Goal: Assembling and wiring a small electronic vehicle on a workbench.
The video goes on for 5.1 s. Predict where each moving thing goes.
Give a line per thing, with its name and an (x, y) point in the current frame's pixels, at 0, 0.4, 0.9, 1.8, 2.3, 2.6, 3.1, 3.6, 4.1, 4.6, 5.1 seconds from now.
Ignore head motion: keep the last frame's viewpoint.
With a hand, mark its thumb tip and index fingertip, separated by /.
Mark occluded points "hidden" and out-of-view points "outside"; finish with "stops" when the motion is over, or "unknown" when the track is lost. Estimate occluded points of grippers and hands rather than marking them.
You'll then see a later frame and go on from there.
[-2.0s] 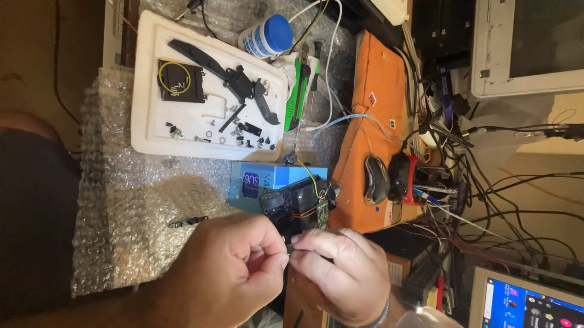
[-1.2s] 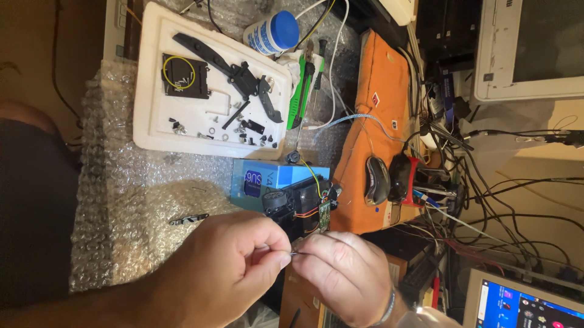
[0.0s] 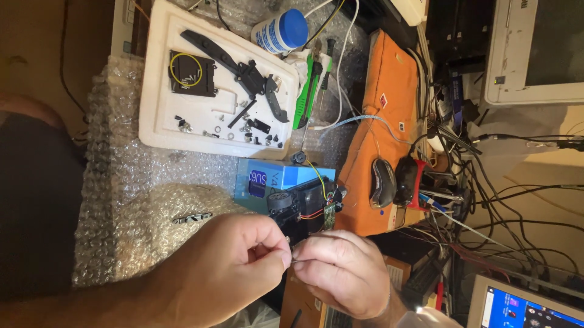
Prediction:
thin metal wire spring: (293, 261) (297, 267) (295, 255) (282, 223) (282, 221) (281, 221) (283, 220) (280, 215) hidden hidden hidden
left hand: (278, 261)/(279, 277) (271, 272)/(276, 285) (271, 258)/(270, 268) (273, 228)/(252, 242) (268, 227)/(248, 243) (269, 227)/(252, 242) (268, 225)/(256, 240) (269, 226)/(263, 240) (268, 226)/(260, 240) (267, 226)/(261, 239) (261, 220)/(263, 229)
right hand: (302, 279)/(297, 268) (295, 272)/(303, 263) (297, 256)/(301, 261) (293, 227)/(293, 233) (289, 222)/(290, 229) (288, 223)/(292, 229) (293, 221)/(287, 224) (290, 219)/(288, 214) (298, 233)/(290, 212) (299, 232)/(290, 213) (336, 249)/(329, 234)

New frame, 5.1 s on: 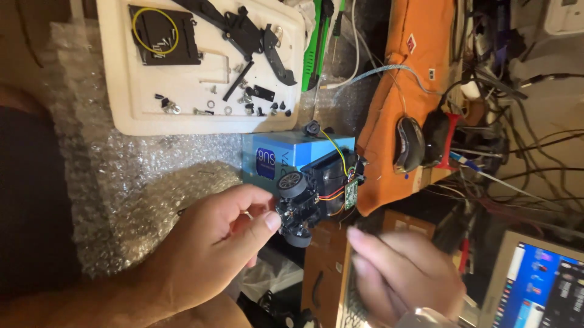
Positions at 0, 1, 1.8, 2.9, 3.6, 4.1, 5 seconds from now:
left hand: (273, 219)/(276, 225) (284, 226)/(278, 214) (224, 248)/(227, 224) (164, 287)/(167, 264) (199, 248)/(199, 231) (189, 228)/(184, 218) (168, 207)/(187, 216)
right hand: (360, 250)/(351, 234) (304, 258)/(299, 243) (292, 251)/(288, 239) (288, 269)/(284, 253) (277, 238)/(278, 228) (259, 228)/(273, 229) (264, 230)/(282, 243)

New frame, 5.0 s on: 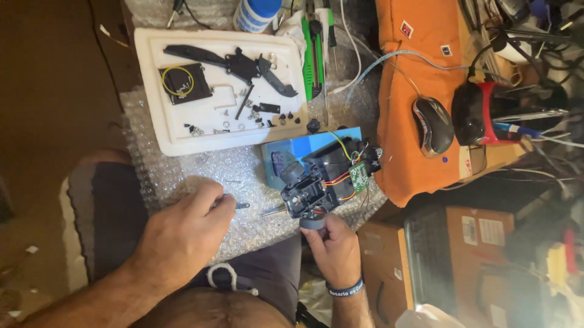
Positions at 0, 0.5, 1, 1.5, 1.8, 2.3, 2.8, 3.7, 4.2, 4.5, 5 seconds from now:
small motor with yellow and green wires: (313, 126) (313, 126) (313, 126) (313, 126) (313, 126) (313, 126) (313, 126) (313, 126) (314, 124) (318, 118) (345, 163)
left hand: (211, 200)/(224, 206) (241, 227)/(240, 206) (209, 188)/(211, 167) (255, 91)/(257, 78) (244, 67)/(266, 53) (268, 130)/(271, 105) (185, 239)/(188, 206) (305, 115)/(332, 108) (308, 130)/(328, 125) (315, 130)/(327, 116) (344, 177)/(356, 157)
right hand: (306, 227)/(325, 239) (310, 230)/(320, 235) (321, 238)/(324, 226) (329, 240)/(332, 230) (329, 240)/(332, 230) (332, 238)/(335, 229) (420, 226)/(425, 218) (416, 220)/(422, 204) (404, 221)/(410, 206) (413, 221)/(417, 205) (378, 195)/(400, 161)

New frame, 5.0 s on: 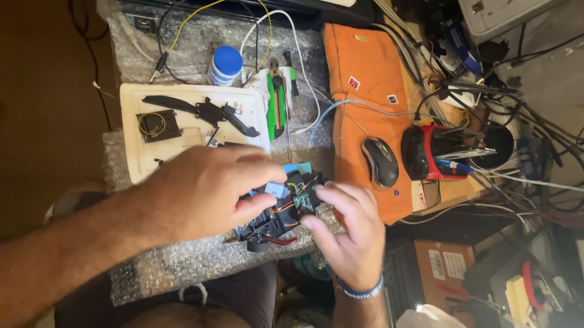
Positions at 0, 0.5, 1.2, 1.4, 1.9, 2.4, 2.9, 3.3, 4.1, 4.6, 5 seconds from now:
black toy car chassis with wheels and circuit board: (281, 211) (302, 205) (277, 204) (277, 205) (274, 205) (272, 205) (275, 204) (279, 204) stops
small motor with yellow and green wires: (276, 190) (266, 203) (254, 219) (250, 219) (248, 218) (248, 219) (251, 218) (262, 215) (263, 211) stops
left hand: (268, 202)/(276, 184) (288, 220)/(273, 214) (217, 234)/(218, 223) (232, 235)/(238, 236) (234, 231)/(246, 221) (233, 230)/(244, 218) (235, 229)/(247, 222) (238, 226)/(249, 219) (238, 223)/(248, 218) (183, 240)/(196, 228) unknown
right hand: (303, 218)/(320, 189) (293, 220)/(284, 184) (263, 220)/(263, 218) (257, 221)/(260, 218) (255, 223)/(256, 215) (256, 224)/(253, 221) (262, 224)/(255, 221) (277, 243)/(272, 227) (259, 240)/(272, 230) (286, 285)/(307, 265) (410, 314)/(375, 254)

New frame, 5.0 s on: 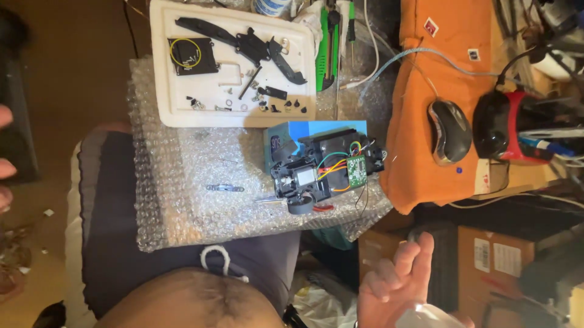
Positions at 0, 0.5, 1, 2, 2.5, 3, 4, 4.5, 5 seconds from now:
black toy car chassis with wheels and circuit board: (324, 169) (324, 169) (324, 169) (341, 195) (356, 197) (355, 193) (353, 193) (357, 191) (357, 191)
small motor with yellow and green wires: (306, 176) (306, 176) (306, 176) (328, 213) (347, 216) (345, 210) (342, 208) (349, 206) (349, 208)
right hand: (462, 312)/(425, 239) (354, 293)/(342, 261) (340, 234)/(341, 214) (330, 201)/(345, 198) (351, 210)/(361, 200) (350, 207)/(359, 196) (337, 217)/(354, 191) (346, 202)/(364, 192) (354, 192)/(365, 193)

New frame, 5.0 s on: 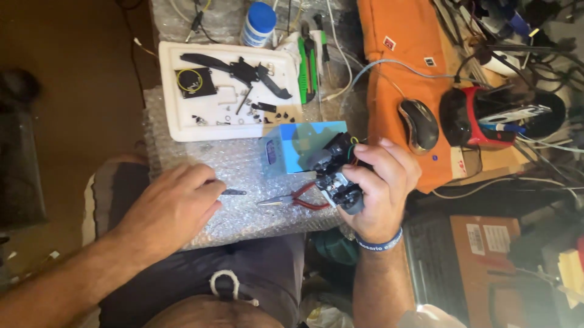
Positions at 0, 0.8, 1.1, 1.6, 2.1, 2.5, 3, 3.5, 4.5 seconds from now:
thin black plastic link bar: (231, 191) (309, 188) (325, 183) (306, 176) (296, 179) hidden hidden hidden hidden
left hand: (219, 207)/(216, 192) (288, 180)/(291, 191) (303, 173)/(305, 186) (285, 166)/(299, 167) (295, 177)/(304, 175) (321, 180)/(333, 176) (334, 191)/(330, 196) (322, 182)/(330, 178) (314, 183)/(301, 188)
right hand: (340, 169)/(349, 167) (336, 181)/(345, 168) (341, 181)/(343, 168) (340, 177)/(341, 170) (337, 180)/(339, 168) (338, 181)/(339, 168) (340, 181)/(338, 170) (338, 182)/(337, 172) (336, 183)/(334, 173)

